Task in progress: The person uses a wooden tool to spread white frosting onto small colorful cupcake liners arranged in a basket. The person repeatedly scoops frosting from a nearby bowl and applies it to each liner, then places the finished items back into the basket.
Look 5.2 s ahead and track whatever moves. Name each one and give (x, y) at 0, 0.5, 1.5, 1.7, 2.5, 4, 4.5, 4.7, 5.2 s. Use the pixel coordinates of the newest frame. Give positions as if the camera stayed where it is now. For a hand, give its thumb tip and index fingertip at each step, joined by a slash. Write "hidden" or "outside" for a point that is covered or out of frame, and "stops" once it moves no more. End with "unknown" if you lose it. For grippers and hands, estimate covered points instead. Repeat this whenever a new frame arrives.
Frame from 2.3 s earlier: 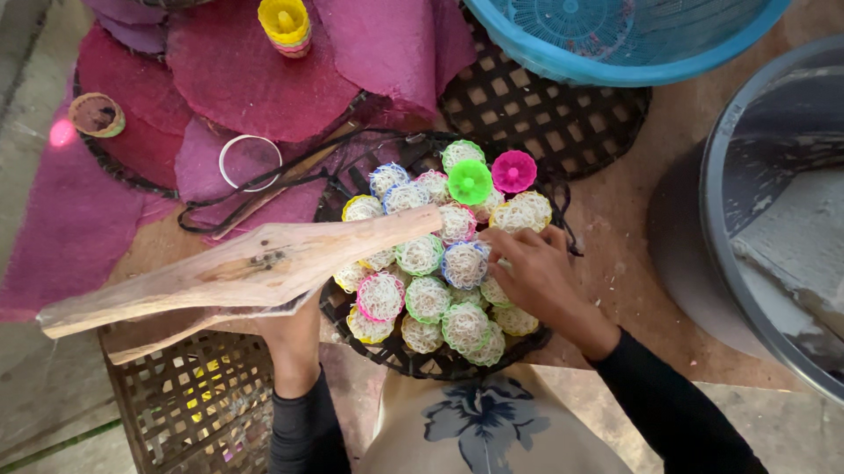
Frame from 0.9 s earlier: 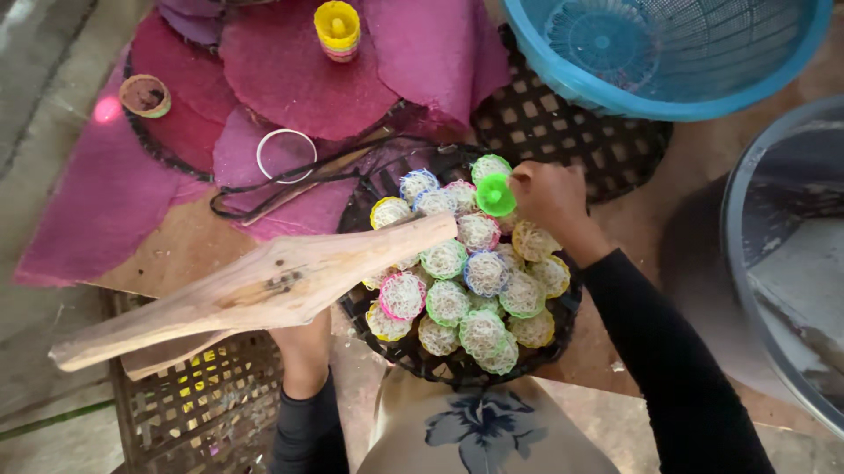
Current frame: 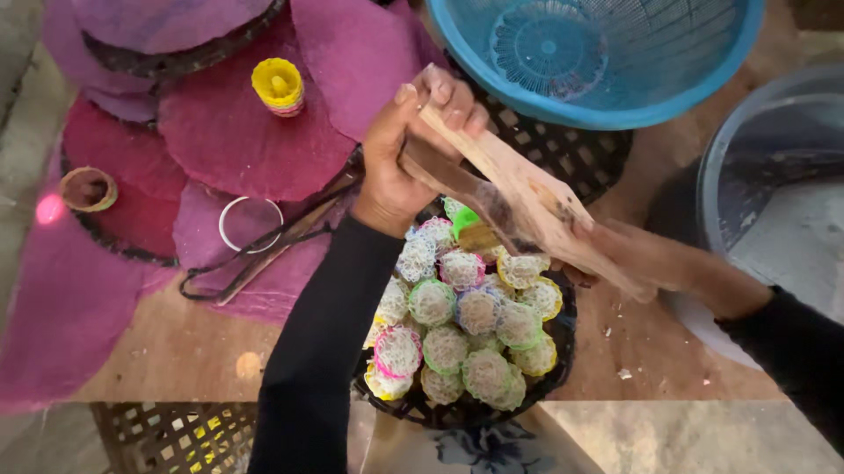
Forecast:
wooden press handle with white plunger: (543, 204) (507, 219) (504, 229) (510, 217) (538, 216) (221, 320) (202, 389) (207, 384) (214, 363)
wooden press handle with brass barrel: (491, 217) (468, 229) (463, 238) (464, 222) (487, 206) (250, 265) (205, 337) (209, 330) (134, 450)
left hand: (397, 93)/(420, 103) (381, 119)/(393, 150) (380, 133)/(386, 160) (387, 128)/(392, 154) (503, 188)/(501, 175) (285, 277)/(250, 255) (237, 336)/(201, 321) (246, 331)/(213, 313) (259, 329)/(227, 311)
right hand: (579, 226)/(579, 263) (541, 240)/(572, 274) (538, 249)/(574, 267) (544, 241)/(599, 263) (569, 244)/(603, 263) (483, 210)/(476, 180) (490, 210)/(453, 187) (488, 204)/(455, 186) (492, 211)/(475, 188)

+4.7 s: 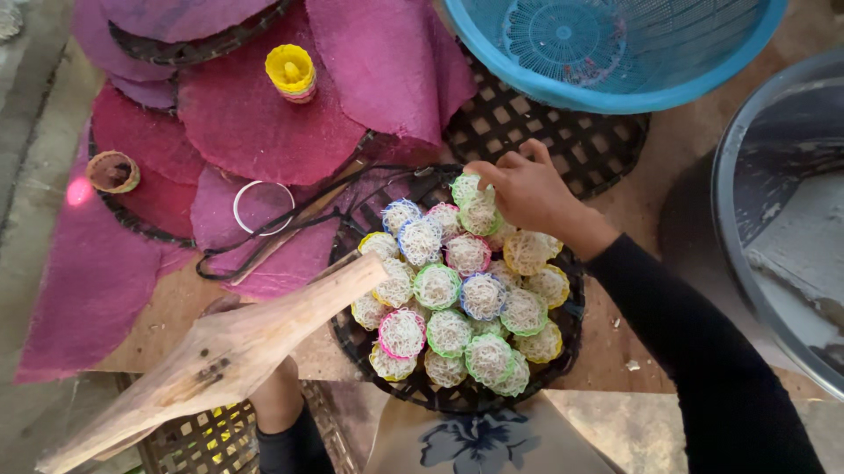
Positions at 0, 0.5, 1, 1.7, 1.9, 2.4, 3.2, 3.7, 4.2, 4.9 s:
wooden press handle with white plunger: (222, 358) (228, 339) (231, 325) (229, 331) (233, 334) (242, 330) (610, 428) (765, 446) (613, 287) (490, 240)
wooden press handle with brass barrel: (224, 307) (154, 416) (155, 400) (156, 408) (154, 411) (160, 406) (462, 373) (553, 345) (574, 431) (542, 360)
flat wooden dough spatula: (802, 287) (802, 287) (802, 287) (802, 287) (802, 287) (802, 287) (802, 287) (802, 287) (802, 287) outside
left hand: (260, 309)/(229, 292) (271, 308)/(242, 289) (273, 304)/(249, 285) (265, 305)/(240, 288) (271, 307)/(247, 289) (271, 309)/(246, 285) (530, 335)/(546, 303) (523, 367)/(531, 346) (539, 363)/(547, 347) (466, 301)/(463, 287)
right hand: (499, 191)/(466, 172) (503, 197)/(486, 174) (492, 194)/(485, 178) (506, 199)/(476, 180) (518, 202)/(498, 168) (524, 211)/(508, 181) (813, 159)/(735, 150) (708, 449)/(766, 413) (700, 289)/(719, 250) outside

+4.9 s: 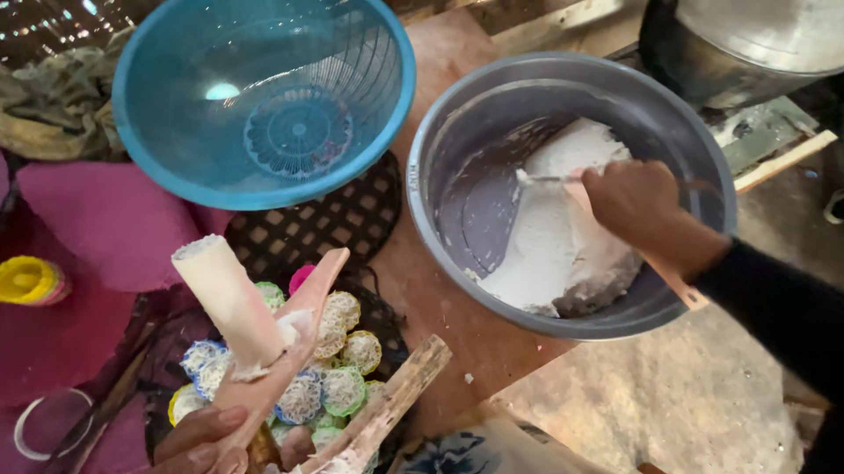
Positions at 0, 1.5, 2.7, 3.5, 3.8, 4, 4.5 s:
wooden press handle with white plunger: (264, 353) (227, 316) (81, 368) (156, 337) (209, 327) (64, 384) (68, 332)
wooden press handle with brass barrel: (363, 435) (307, 358) (188, 393) (283, 425) (301, 364) (175, 398) (164, 383)
flat wooden dough spatula: (587, 180) (546, 227) (416, 286) (444, 292) (404, 325) (431, 317) (509, 258)
left hand: (264, 422)/(247, 415) (344, 317)/(321, 308) (250, 308)/(192, 299) (294, 307)/(269, 332) (309, 311)/(292, 303) (174, 357)/(199, 338) (212, 315)/(197, 305)
right hand: (600, 190)/(600, 189) (605, 263)/(589, 243) (455, 346)/(454, 320) (490, 335)/(472, 298) (461, 393)/(417, 349) (489, 369)/(475, 338) (555, 319)/(549, 303)

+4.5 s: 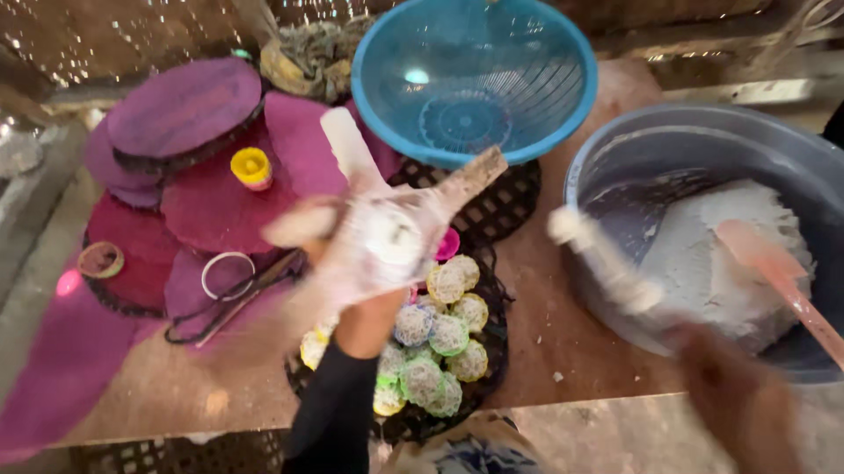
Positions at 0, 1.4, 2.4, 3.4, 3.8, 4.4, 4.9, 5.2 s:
wooden press handle with white plunger: (356, 178) (492, 365) (129, 301) (139, 295) stops
wooden press handle with brass barrel: (389, 240) (445, 397) (158, 329) stops
black woven tray of colorful molds: (398, 336) (398, 336) (398, 336) (400, 348) (430, 383) (390, 368) (357, 342) (360, 337)
flat wooden dough spatula: (630, 287) hidden hidden hidden (723, 315) (723, 315) (723, 315) hidden
bright pink plastic mold: (446, 244) (446, 244) (446, 244) (455, 269) (521, 344) (476, 417) (367, 440) (345, 439)
left hand: (420, 212)/(405, 205) (456, 387)/(444, 384) (178, 312)/(179, 314) (333, 462)/(319, 436) (303, 439)/(317, 418) (286, 298)/(291, 306) (301, 226)/(295, 231) (297, 251)/(287, 226)
right hand: (678, 346)/(673, 332) (500, 419)/(501, 318) (499, 242)/(493, 239) (480, 294)/(473, 294) (532, 393)/(528, 387) (436, 463)/(434, 466) outside outside/(311, 459)

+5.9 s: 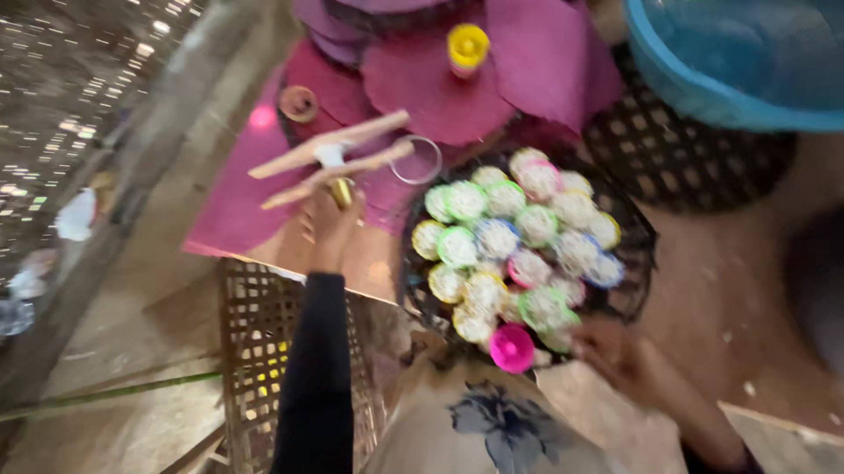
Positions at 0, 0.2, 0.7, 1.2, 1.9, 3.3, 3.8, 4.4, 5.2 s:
wooden press handle with white plunger: (330, 146) (331, 145) (341, 154) (235, 203) (683, 280) (600, 288) (651, 328) (689, 280) (583, 309)
wooden press handle with brass barrel: (338, 178) (338, 177) (336, 186) (293, 229) (581, 289) (545, 305) (583, 324) (611, 274) (539, 330)
left hand: (368, 178)/(332, 176) (365, 168)/(326, 174) (356, 177)/(351, 168) (341, 232)/(304, 207) (602, 329)/(596, 258) (432, 201)/(468, 187) (539, 311)/(551, 313) (519, 305)/(527, 295) (397, 252)/(437, 247)
right hand: (574, 346)/(569, 329) (568, 324)/(564, 293) (558, 354)/(518, 324) (571, 347)/(529, 326) (734, 377)/(693, 342) (666, 316)/(696, 349) (708, 373)/(680, 370) (738, 331)/(692, 332) (656, 323)/(645, 353)

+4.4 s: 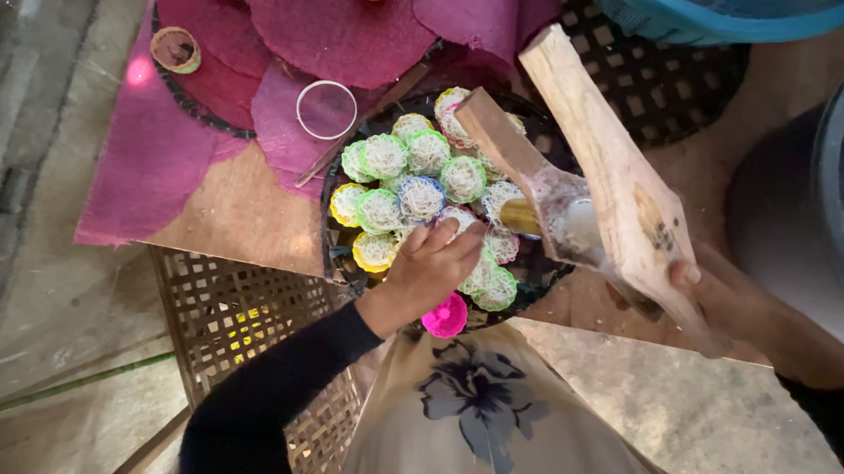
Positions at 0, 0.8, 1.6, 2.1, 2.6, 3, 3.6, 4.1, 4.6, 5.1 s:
wooden press handle with white plunger: (640, 217) (517, 268) (489, 301) (474, 299) (477, 301) (491, 306) (553, 326) (578, 291) (686, 255) (656, 228)
wooden press handle with brass barrel: (561, 217) (471, 295) (450, 319) (425, 311) (425, 307) (446, 313) (509, 322) (526, 277) (723, 249) (694, 231)
left hand: (465, 261)/(473, 248) (305, 227)/(349, 216) (345, 229)/(368, 239) (326, 225)/(348, 238) (335, 221)/(357, 233) (353, 208)/(374, 231) (456, 315)/(466, 305) (431, 300)/(443, 282) (417, 337)/(411, 318) (426, 339)/(426, 328)
right hand: (687, 268)/(643, 268) (607, 265)/(597, 293) (565, 306)/(590, 347) (536, 305)/(569, 326) (532, 312)/(572, 333) (555, 319)/(591, 340) (592, 369)/(559, 353) (600, 340)/(562, 332) (665, 307)/(678, 294) (653, 270)/(691, 275)

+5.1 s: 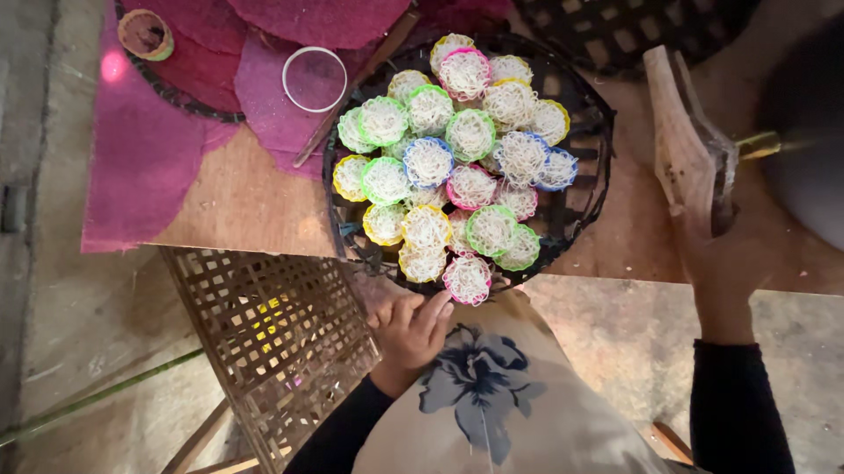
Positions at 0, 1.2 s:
right hand: (680, 207)/(722, 208) (495, 286)/(498, 279)

